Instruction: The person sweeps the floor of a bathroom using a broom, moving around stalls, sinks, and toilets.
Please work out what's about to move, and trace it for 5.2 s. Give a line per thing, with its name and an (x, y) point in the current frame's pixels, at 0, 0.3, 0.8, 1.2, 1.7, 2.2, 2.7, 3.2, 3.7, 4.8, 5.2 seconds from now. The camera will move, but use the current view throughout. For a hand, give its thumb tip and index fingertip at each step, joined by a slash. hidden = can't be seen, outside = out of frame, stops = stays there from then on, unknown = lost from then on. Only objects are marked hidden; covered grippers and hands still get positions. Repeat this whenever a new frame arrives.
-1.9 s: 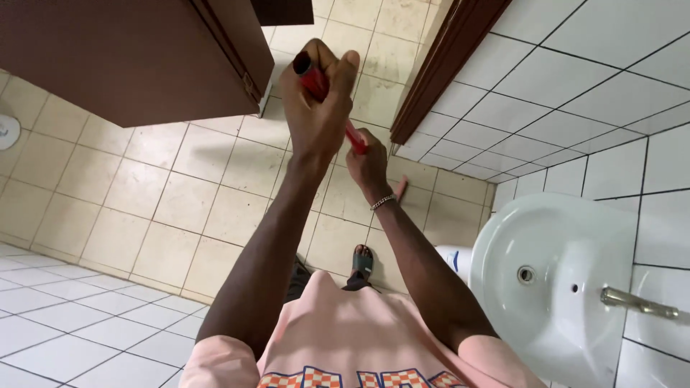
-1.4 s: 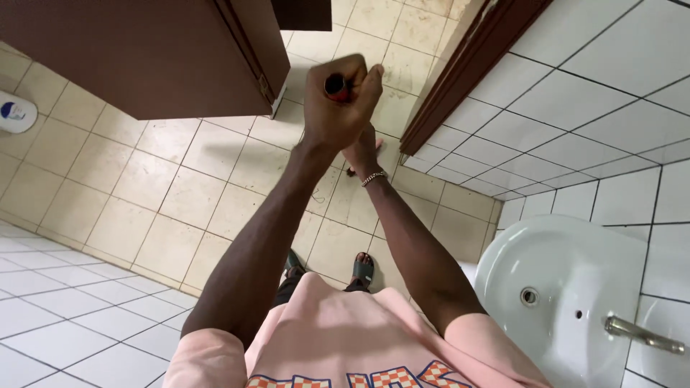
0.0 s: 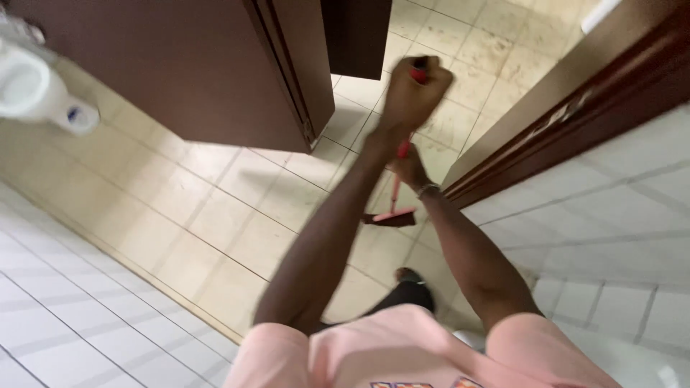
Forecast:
red-handled broom with pink head: (404, 150) (419, 146) (408, 208) (362, 183) (417, 203) (306, 195) (351, 204) (387, 172) (231, 166) (132, 213) (171, 227)
left hand: (444, 71)/(427, 88) (459, 61)/(439, 82) (459, 58)/(451, 96) (431, 164)/(421, 191) (448, 122)/(442, 152) (344, 174)/(347, 210) (342, 128)/(349, 168) (380, 110)/(393, 138) (254, 140)/(263, 186) (67, 194)/(83, 233) (44, 191)/(72, 228)
right hand: (387, 157)/(384, 149) (389, 152)/(394, 158) (358, 222)/(355, 225) (337, 261)/(330, 259) (368, 210)/(356, 198) (309, 247)/(300, 242) (316, 207)/(308, 203) (357, 173)/(361, 176) (260, 247)/(253, 240) (171, 253)/(159, 241) (195, 214)/(191, 217)

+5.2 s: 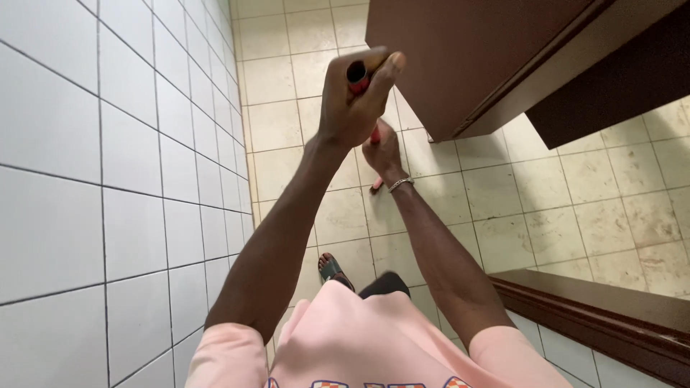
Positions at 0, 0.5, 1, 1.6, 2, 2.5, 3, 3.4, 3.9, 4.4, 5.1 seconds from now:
red-handled broom with pink head: (374, 135) (417, 60) (487, 9) (504, 36) (453, 63) (478, 49) (564, 58) (598, 50) (594, 93) outside outside
left hand: (399, 58)/(374, 94) (469, 22)/(436, 46) outside (561, 10)/(535, 25) (488, 39)/(470, 50) (535, 14)/(515, 33) (685, 12)/(622, 48) outside/(664, 40) outside outside outside
right hand: (370, 129)/(365, 128) (364, 92)/(361, 89) (418, 75)/(417, 67) (445, 60)/(434, 51) (426, 58)/(412, 57) (444, 84)/(444, 80) (464, 95)/(464, 84) (513, 107)/(522, 91) (555, 101)/(545, 96) (561, 107)/(548, 103) (594, 109)/(590, 95)

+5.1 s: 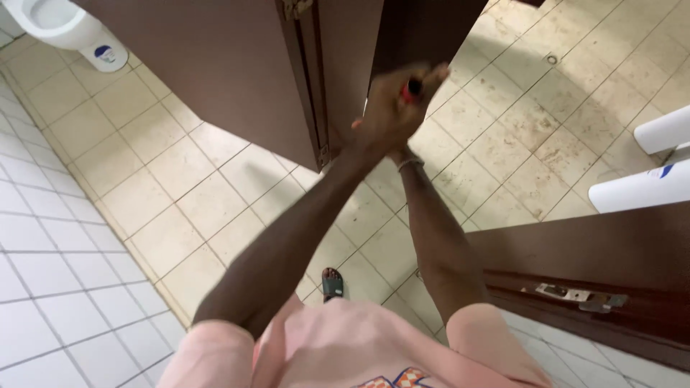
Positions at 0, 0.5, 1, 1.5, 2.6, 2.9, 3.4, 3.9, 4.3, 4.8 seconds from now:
red-handled broom with pink head: (409, 95) (459, 64) (475, 160) (534, 165) (590, 159) (563, 124) (472, 46) outside (550, 2) (570, 41)
left hand: (442, 73)/(416, 103) (523, 73)/(477, 88) (529, 164)/(481, 177) (596, 170)/(557, 178) (642, 169)/(614, 172) (649, 120)/(608, 129) outside/(487, 14) outside outside outside
right hand: (370, 123)/(362, 112) (357, 158)/(356, 139) (399, 179)/(398, 163) (430, 197)/(423, 186) (484, 167)/(473, 162) (464, 147)/(460, 136) (431, 83)/(438, 69) (403, 55)/(405, 46) (462, 57)/(468, 51) (537, 71)/(527, 76)

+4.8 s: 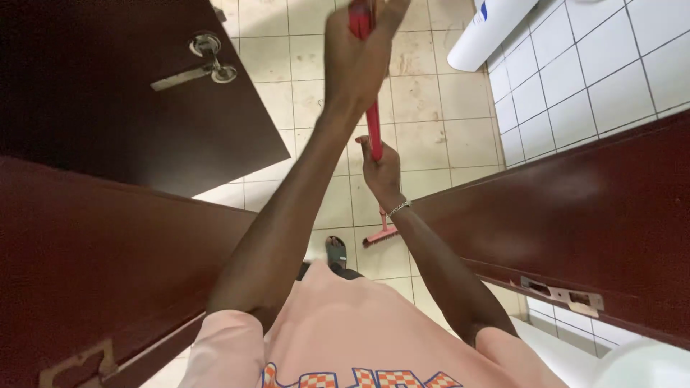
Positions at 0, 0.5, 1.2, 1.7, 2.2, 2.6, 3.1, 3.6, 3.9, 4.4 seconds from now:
red-handled broom with pink head: (374, 135) (370, 72) outside (442, 54) (514, 7) outside outside outside outside outside
left hand: (402, 2)/(376, 50) outside outside outside outside outside outside outside outside outside
right hand: (364, 141)/(360, 144) (359, 76)/(359, 81) (356, 40)/(356, 49) (429, 66)/(426, 73) (487, 34)/(482, 44) (499, 60)/(500, 65) outside (546, 39)/(544, 42) (541, 8)/(539, 6) outside

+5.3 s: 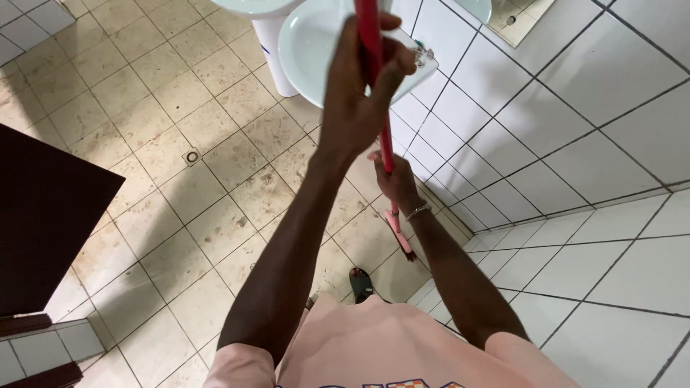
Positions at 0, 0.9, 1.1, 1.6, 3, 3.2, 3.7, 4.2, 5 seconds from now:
red-handled broom with pink head: (386, 145) (448, 47) (430, 50) outside outside outside outside outside outside
left hand: (404, 52)/(390, 31) (467, 34)/(466, 31) outside outside outside outside outside outside outside
right hand: (377, 160)/(376, 162) (403, 114)/(403, 118) (394, 114)/(394, 121) (416, 29)/(435, 10) outside outside outside outside outside

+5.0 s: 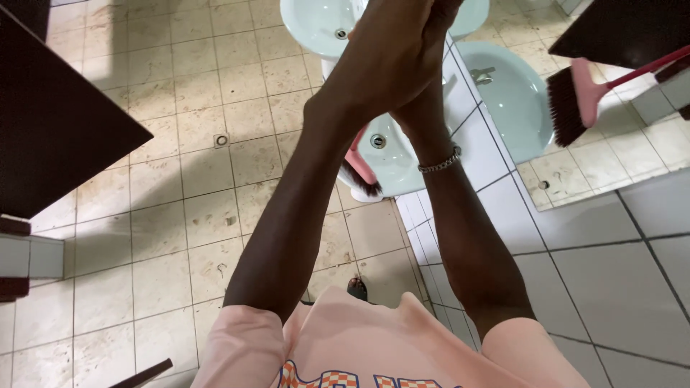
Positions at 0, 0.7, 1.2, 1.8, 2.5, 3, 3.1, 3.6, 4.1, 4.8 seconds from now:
red-handled broom with pink head: (358, 140) (349, 225) (405, 297) (454, 296) (423, 293) (331, 213) (321, 229) (303, 213) (367, 224) (495, 217)
left hand: (458, 5)/(452, 5) (614, 307)/(625, 301) (487, 301)/(476, 279) (487, 361)/(441, 346) (462, 317)/(422, 324) (345, 209)/(339, 229) (311, 183)/(307, 211) (270, 168)/(270, 199) (394, 186)/(364, 212) (618, 185)/(559, 216)
right hand: (363, 57)/(402, 11) (435, 221)/(429, 229) (394, 270)/(394, 283) (391, 310)/(394, 305) (418, 311)/(419, 317) (342, 232)/(343, 231) (333, 226)/(333, 220) (319, 216)/(315, 206) (356, 220)/(356, 208) (448, 205)/(444, 197)

